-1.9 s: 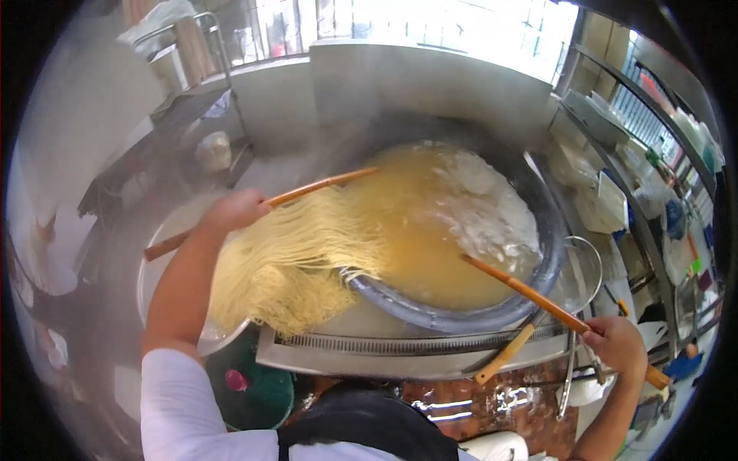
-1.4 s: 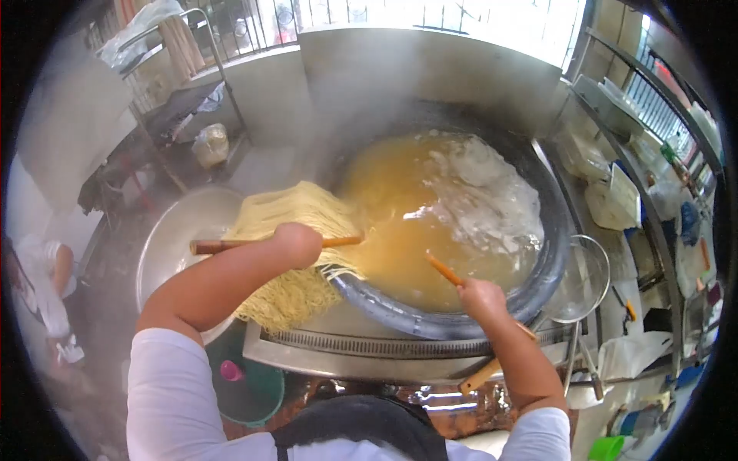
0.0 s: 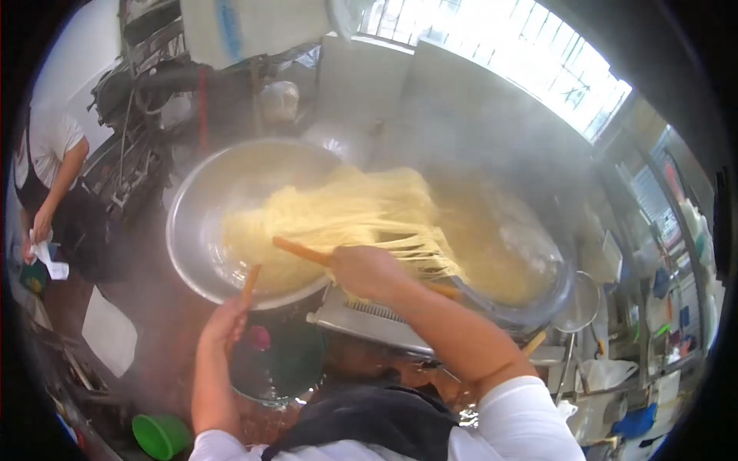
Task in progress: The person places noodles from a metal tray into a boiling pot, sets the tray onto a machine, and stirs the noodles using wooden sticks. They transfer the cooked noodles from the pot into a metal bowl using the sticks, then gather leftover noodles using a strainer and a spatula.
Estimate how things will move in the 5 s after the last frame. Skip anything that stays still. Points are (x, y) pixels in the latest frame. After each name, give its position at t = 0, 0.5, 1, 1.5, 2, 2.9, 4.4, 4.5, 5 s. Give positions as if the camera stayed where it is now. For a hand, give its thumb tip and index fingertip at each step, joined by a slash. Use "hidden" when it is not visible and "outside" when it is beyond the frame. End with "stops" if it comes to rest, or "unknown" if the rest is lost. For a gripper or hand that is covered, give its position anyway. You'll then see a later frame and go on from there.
long wooden stick: (249, 284) (160, 330) (265, 359) (336, 301) (232, 269) (236, 316) (252, 356) (260, 350) (285, 313)
long wooden stick: (363, 266) (354, 264) (521, 304) (440, 299) (399, 252) (446, 300) (401, 209) (410, 193) (507, 236)
batch of yellow noodles: (329, 221) (313, 230) (330, 235) (308, 227) (294, 224) (287, 228) (272, 237) (277, 237) (280, 231)
left hand: (245, 305)/(249, 305) (128, 367)/(122, 354) (217, 411)/(207, 407) (327, 336)/(323, 338) (228, 286)/(224, 288) (204, 365)/(190, 350) (235, 389)/(227, 384) (242, 380)/(234, 375) (240, 357)/(232, 346)
right hand: (340, 269)/(340, 264) (347, 267)/(350, 268) (562, 310)/(556, 304) (451, 308)/(445, 316) (419, 266)/(419, 264) (477, 328)/(475, 327) (414, 212)/(414, 209) (419, 196)/(422, 193) (550, 281)/(548, 277)

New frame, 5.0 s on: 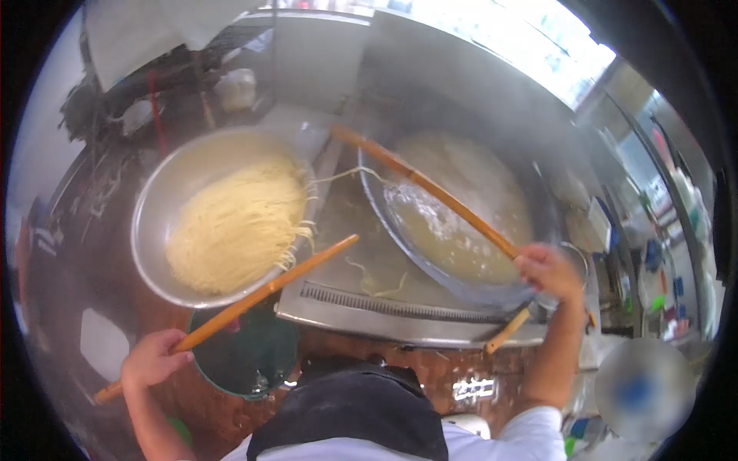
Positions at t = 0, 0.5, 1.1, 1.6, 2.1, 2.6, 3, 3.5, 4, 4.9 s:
long wooden stick: (231, 312) (399, 273) (330, 336) (337, 306) (308, 282) (325, 282) (317, 292) stops
long wooden stick: (467, 214) (504, 279) (404, 319) (350, 307) (322, 285) (340, 283) (333, 293) stops
wire strainer with steel handle: (567, 302) (567, 302) (567, 302) (567, 302) (567, 302) (566, 310) (574, 307) (610, 298) (614, 297) (598, 268)
mesh strainer with wooden handle: (528, 311) (528, 311) (528, 311) (528, 311) (528, 311) (528, 311) (526, 298) (511, 293) (519, 294) (549, 311)
left hand: (190, 359)/(185, 349) (348, 343)/(349, 343) (338, 371)/(338, 368) (341, 328)/(332, 309) (312, 324)/(301, 309) (377, 318)/(355, 307) (486, 337)/(475, 322) (468, 309)/(458, 300) (484, 324)/(476, 313) (431, 386)/(420, 382)
right hand: (518, 266)/(518, 260) (483, 350)/(486, 353) (420, 362)/(426, 365) (357, 340)/(356, 334) (479, 368)/(476, 369) (543, 366)/(540, 370) (542, 361)/(542, 364) (572, 357)/(571, 362) (577, 362)/(575, 365) (561, 341)/(559, 345)

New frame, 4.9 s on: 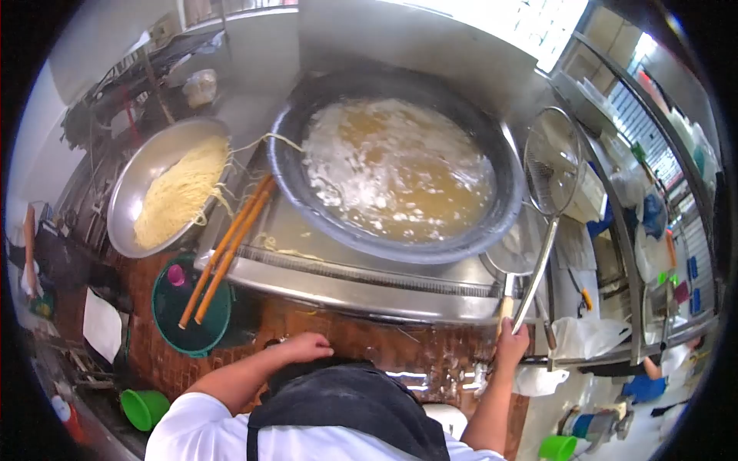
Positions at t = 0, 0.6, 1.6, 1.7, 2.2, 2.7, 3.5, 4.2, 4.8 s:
wire strainer with steel handle: (556, 217) (521, 138) (378, 185) (355, 175) (298, 153) (219, 135) (445, 195) (304, 169) (188, 141)
left hand: (331, 355)/(326, 350) (208, 349)/(203, 349) (221, 349)/(222, 356) (217, 356)/(217, 363) (205, 351)/(207, 358) (202, 356)/(204, 361) (217, 344)/(216, 352) (206, 346)/(206, 353) (206, 366)/(206, 371)
right hand: (507, 319)/(507, 325) (461, 271)/(461, 284) (385, 232)/(388, 234) (371, 234)/(369, 236) (303, 237)/(302, 237) (256, 237)/(269, 227) (443, 249)/(450, 257) (321, 243)/(314, 247) (225, 234)/(241, 218)

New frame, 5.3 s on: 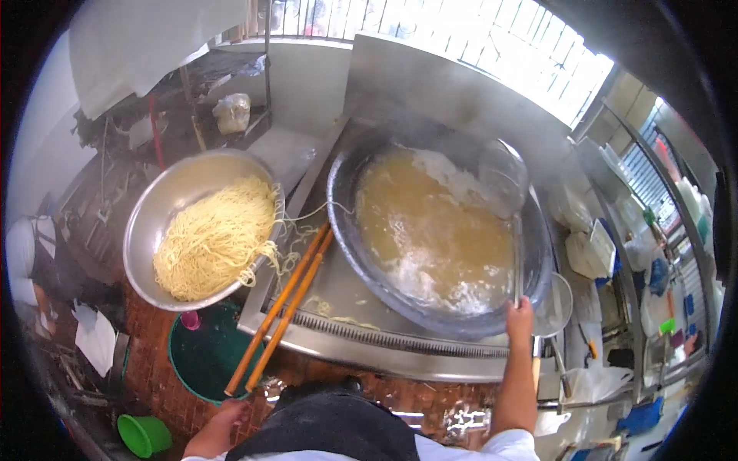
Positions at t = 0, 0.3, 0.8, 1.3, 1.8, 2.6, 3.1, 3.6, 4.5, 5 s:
wire strainer with steel handle: (514, 219) (515, 224) (432, 222) (364, 215) (310, 160) (482, 257) (389, 252) (238, 195) (533, 259) (425, 274)
left hand: (248, 404)/(248, 408) (259, 408)/(259, 414) (271, 412)/(270, 419) (248, 398)/(246, 405) (236, 414)/(235, 419) (258, 408)/(258, 414) (247, 405)/(247, 409) (244, 406)/(241, 413) (309, 226)/(307, 206) (321, 204)/(317, 209)
right hand: (509, 302)/(518, 298) (517, 279)/(520, 275) (445, 283)/(447, 284) (391, 319)/(389, 313) (378, 297)/(390, 283) (481, 317)/(484, 317) (418, 333)/(411, 332) (321, 335)/(330, 315) (526, 323)/(531, 321) (457, 342)/(449, 345)

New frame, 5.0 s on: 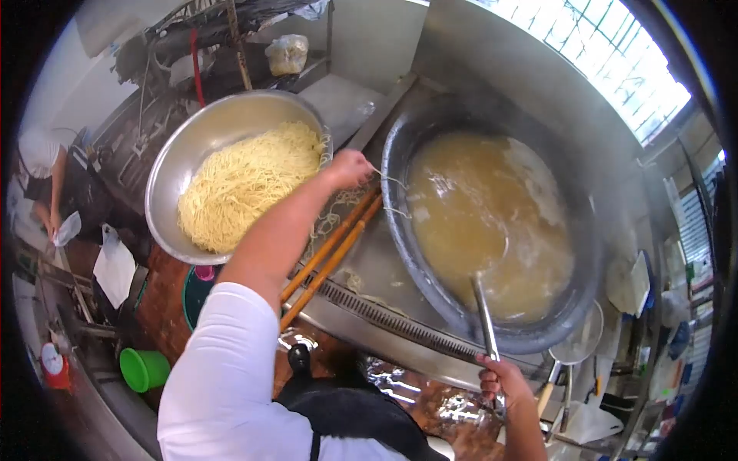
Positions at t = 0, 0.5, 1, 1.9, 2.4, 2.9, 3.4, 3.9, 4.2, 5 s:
wire strainer with steel handle: (476, 275) (434, 230) (260, 154) (391, 162) (599, 252) (518, 227) (457, 227) (553, 259) (579, 283) (442, 254)
left hand: (375, 169)/(369, 173) (176, 190)/(168, 181) (231, 357)/(239, 357) (233, 363)/(230, 369) (240, 355)/(243, 359) (246, 385)/(245, 393) (243, 362)/(243, 367) (248, 353)/(246, 359) (242, 363)/(240, 370) (242, 361)/(242, 364)
right hand: (489, 360)/(479, 360) (451, 369)/(439, 360) (324, 365)/(333, 339) (414, 349)/(432, 334) (569, 323)/(579, 318) (511, 271)/(512, 272) (473, 319)/(465, 315) (538, 355)/(535, 347) (552, 344)/(555, 344) (465, 363)/(458, 353)

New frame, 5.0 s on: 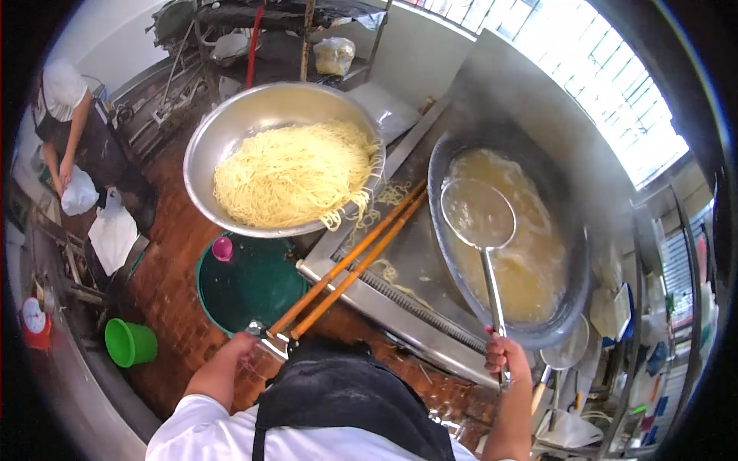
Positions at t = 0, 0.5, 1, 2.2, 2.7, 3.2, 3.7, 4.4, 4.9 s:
wire strainer with steel handle: (484, 249) (404, 184) (317, 197) (544, 252) (488, 239) (461, 211) (309, 223) (465, 262) (585, 381)
left hand: (260, 342)/(258, 345) (251, 350)/(249, 355) (251, 349)/(251, 355) (276, 376)/(273, 385) (272, 361)/(269, 370) (257, 350)/(256, 356) (249, 355)/(247, 359) (266, 360)/(263, 365) (345, 388)/(337, 391)
right hand: (497, 337)/(491, 330) (417, 351)/(423, 329) (378, 340)/(387, 318) (527, 291)/(527, 295) (495, 303)/(488, 301) (456, 344)/(455, 331) (349, 363)/(359, 347) (431, 403)/(446, 388) (520, 432)/(523, 427)

